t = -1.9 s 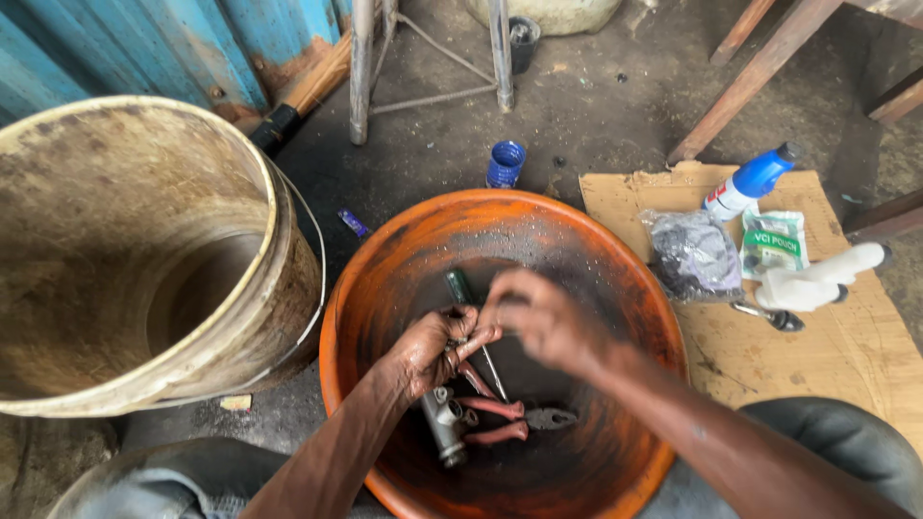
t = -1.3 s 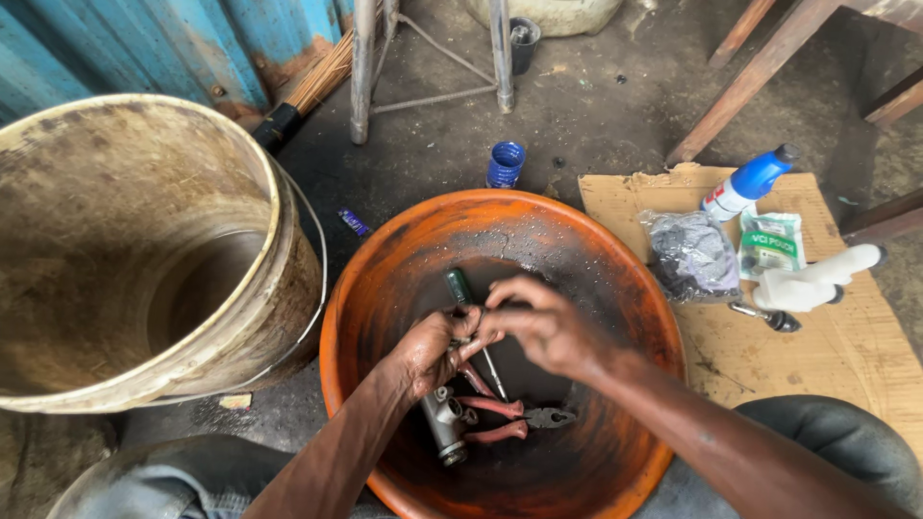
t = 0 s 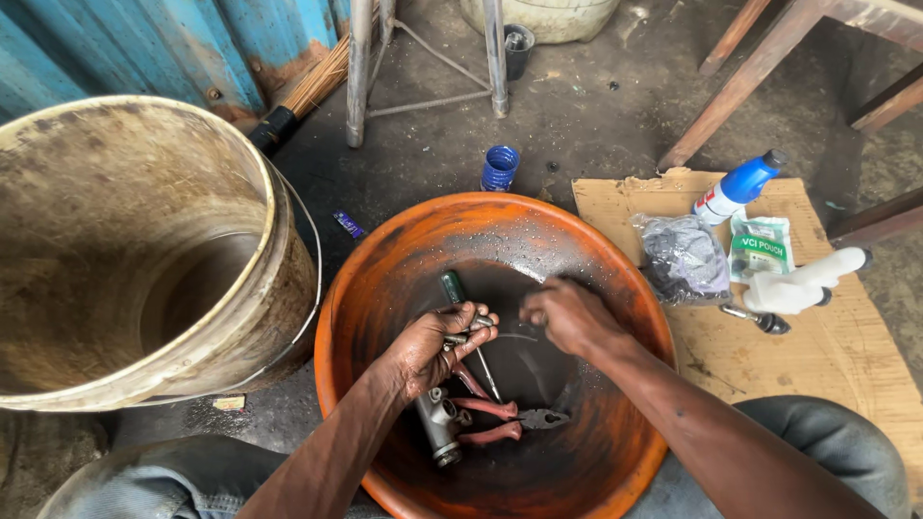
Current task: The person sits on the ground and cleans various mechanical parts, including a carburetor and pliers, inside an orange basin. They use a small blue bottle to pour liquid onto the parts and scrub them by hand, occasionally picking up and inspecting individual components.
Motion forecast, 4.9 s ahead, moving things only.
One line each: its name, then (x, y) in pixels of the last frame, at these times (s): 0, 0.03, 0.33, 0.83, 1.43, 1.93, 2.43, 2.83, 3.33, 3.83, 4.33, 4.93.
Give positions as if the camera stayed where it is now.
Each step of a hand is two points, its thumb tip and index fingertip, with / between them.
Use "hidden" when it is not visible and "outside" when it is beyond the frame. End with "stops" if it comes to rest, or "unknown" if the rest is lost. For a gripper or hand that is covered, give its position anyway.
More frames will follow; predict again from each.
handful of small metal bolts and fittings: (469, 329) (469, 329) (467, 324) (459, 333) (471, 322) (467, 319) (455, 336) (454, 338) (469, 324) (459, 336) (457, 345) (467, 327)
right hand: (546, 315)/(523, 316) (544, 317)/(523, 318) (509, 310)/(489, 310) (498, 306)/(477, 308) (519, 299)/(489, 302) (539, 313)/(508, 310) (499, 316)/(473, 322) (508, 313)/(469, 316) (541, 302)/(518, 297) (499, 318)/(477, 323) (502, 319)/(470, 323) (557, 324)/(532, 315)

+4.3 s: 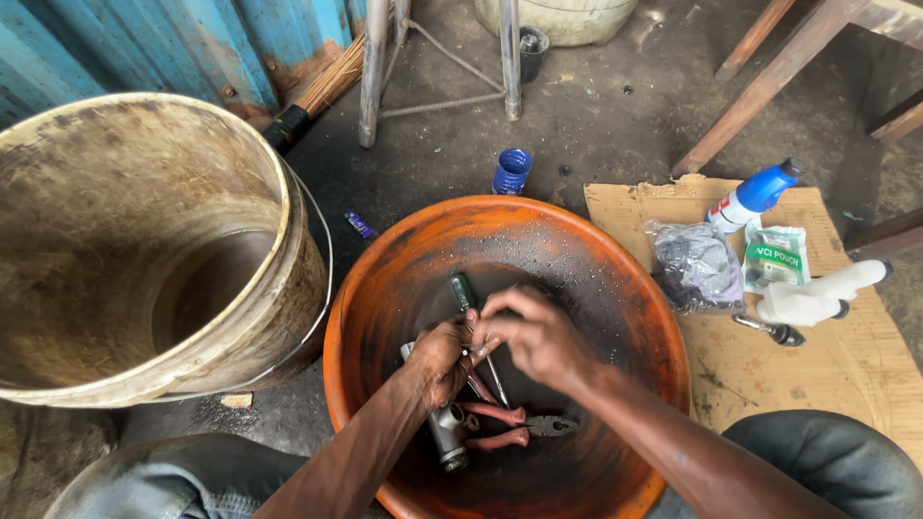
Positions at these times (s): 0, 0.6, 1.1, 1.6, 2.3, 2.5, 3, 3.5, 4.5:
handful of small metal bolts and fittings: (466, 347) (477, 330) (473, 336) (472, 337) (483, 332) (485, 332) (484, 324) (487, 337) (494, 343)
left hand: (474, 315)/(489, 315) (473, 305)/(489, 312) (472, 310)/(489, 314) (475, 308)/(493, 315) (477, 308)/(491, 313) (480, 307)/(494, 319) (479, 306)/(490, 313) (489, 314)/(499, 324) (489, 314)/(507, 331)
right hand: (512, 323)/(480, 326) (567, 329)/(542, 319) (518, 322)/(484, 330) (516, 322)/(483, 321) (531, 312)/(497, 307) (539, 307)/(514, 299) (522, 304)/(513, 295) (499, 307)/(495, 305) (533, 285)/(532, 281)

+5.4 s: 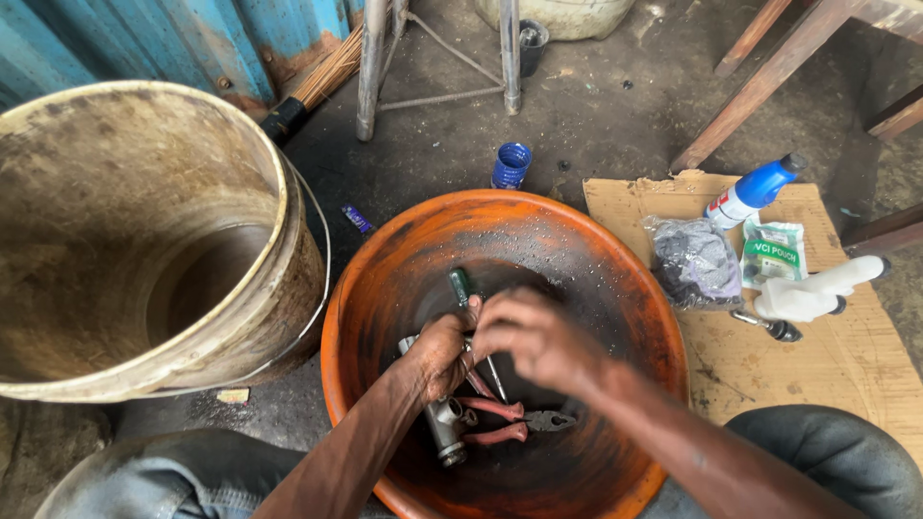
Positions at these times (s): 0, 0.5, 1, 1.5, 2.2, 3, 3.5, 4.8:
handful of small metal bolts and fittings: (467, 345) (485, 335) (476, 336) (472, 337) (482, 332) (487, 325) (486, 325) (475, 325)
small reddish scrubbing brush: (523, 292) (521, 290) (529, 320) (522, 324) (514, 329) hidden hidden hidden
left hand: (472, 300)/(491, 315) (481, 297)/(499, 321) (452, 283)/(505, 316) (471, 311)/(500, 317) (491, 293)/(506, 316) (491, 299)/(502, 317) (490, 296)/(502, 315) (472, 296)/(491, 303)
right hand: (514, 325)/(484, 339) (551, 291)/(530, 275) (522, 296)/(506, 296) (491, 348)/(487, 333) (508, 307)/(505, 297) (504, 322)/(504, 300) (500, 322)/(501, 294) (552, 309)/(527, 301)

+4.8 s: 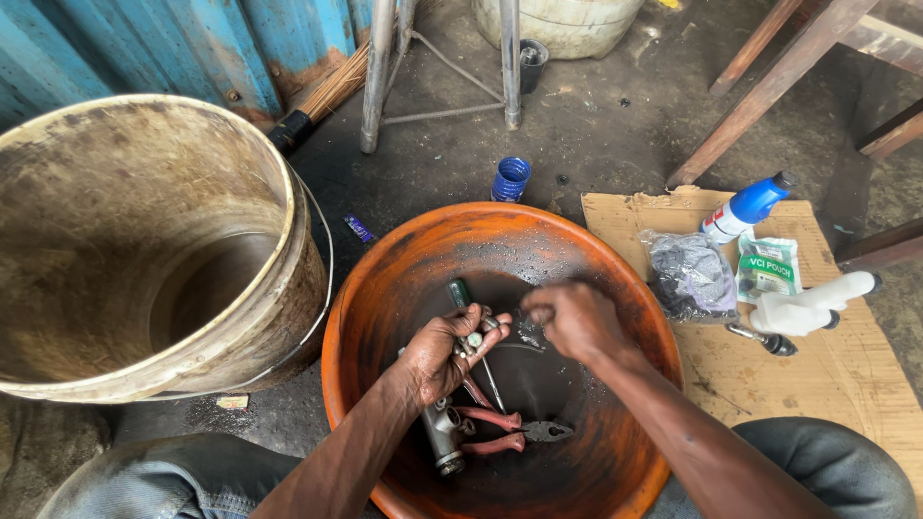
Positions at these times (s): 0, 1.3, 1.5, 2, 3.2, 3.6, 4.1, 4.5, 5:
handful of small metal bolts and fittings: (476, 334) (478, 338) (476, 335) (475, 344) (475, 343) (471, 349) (479, 337) (478, 343) (466, 352)
right hand: (551, 319)/(527, 311) (562, 323)/(534, 313) (543, 321)/(521, 318) (512, 325)/(488, 332) (519, 322)/(488, 328) (514, 326)/(481, 324) (555, 324)/(531, 313) (509, 321)/(492, 320) (509, 329)/(478, 336)

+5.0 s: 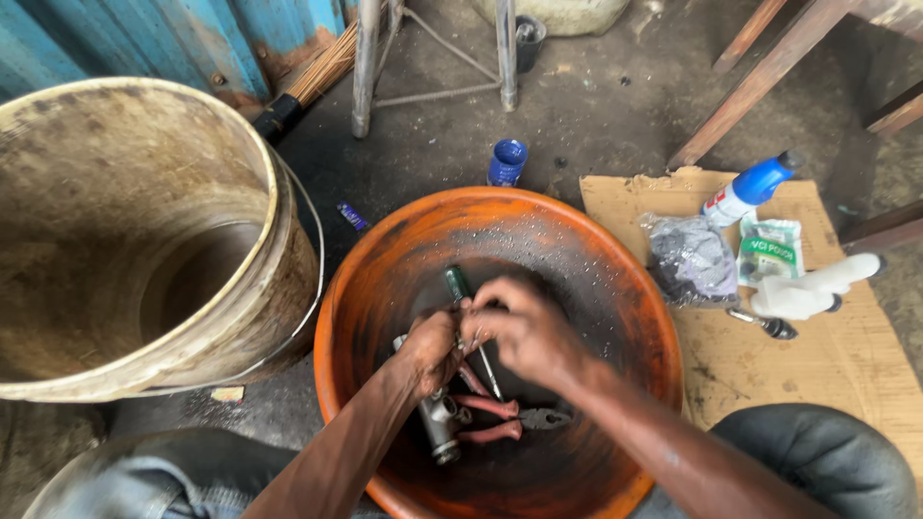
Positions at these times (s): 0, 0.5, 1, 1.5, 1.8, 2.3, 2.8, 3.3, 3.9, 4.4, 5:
handful of small metal bolts and fittings: (461, 342) (469, 330) (474, 334) (469, 338) (468, 337) (463, 338) (470, 328) (469, 331) (467, 333) (468, 332) (469, 324)
right hand: (504, 318)/(472, 326) (551, 322)/(528, 309) (504, 317)/(483, 313) (503, 321)/(474, 323) (509, 317)/(476, 316) (500, 318)/(476, 315) (554, 320)/(534, 316) (504, 313)/(479, 308) (484, 311)/(469, 301) (500, 310)/(479, 298) (539, 317)/(527, 313)

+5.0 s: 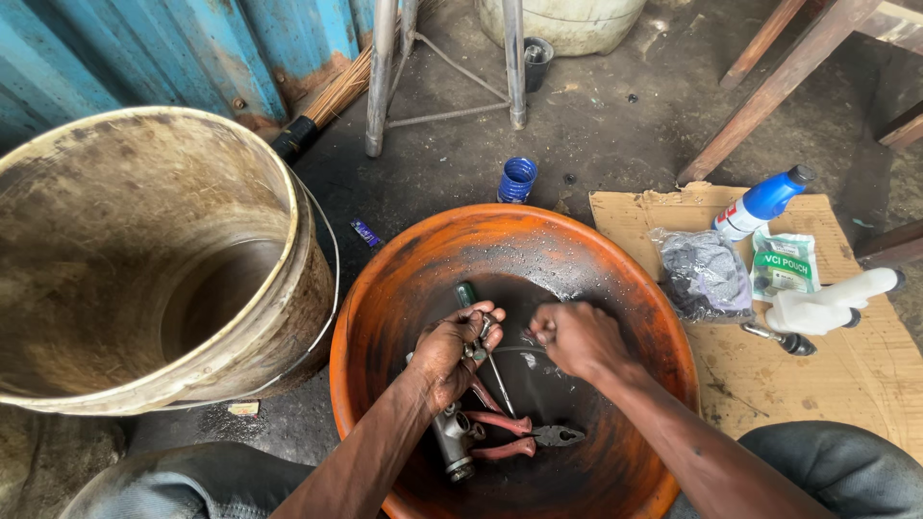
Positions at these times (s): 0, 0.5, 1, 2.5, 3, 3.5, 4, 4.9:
handful of small metal bolts and fittings: (480, 342) (483, 352) (478, 351) (438, 252) (441, 281) (471, 298) (498, 312) hidden
small open dark blue bottle: (516, 180) (516, 180) (516, 180) (520, 196) (573, 187) (576, 369) (554, 212) (524, 175)
left hand: (476, 314)/(491, 309) (490, 324)/(502, 326) (474, 316)/(495, 323) (435, 202)/(441, 218) (436, 249)/(461, 242) (526, 290)/(540, 297) (493, 274)/(494, 283) (476, 218)/(478, 251)
right hand: (551, 333)/(538, 329) (499, 328)/(490, 313) (497, 322)/(491, 313) (529, 214)/(528, 182) (564, 198)/(579, 170) (506, 376)/(524, 336) (538, 205)/(561, 196) (542, 245)/(530, 224)

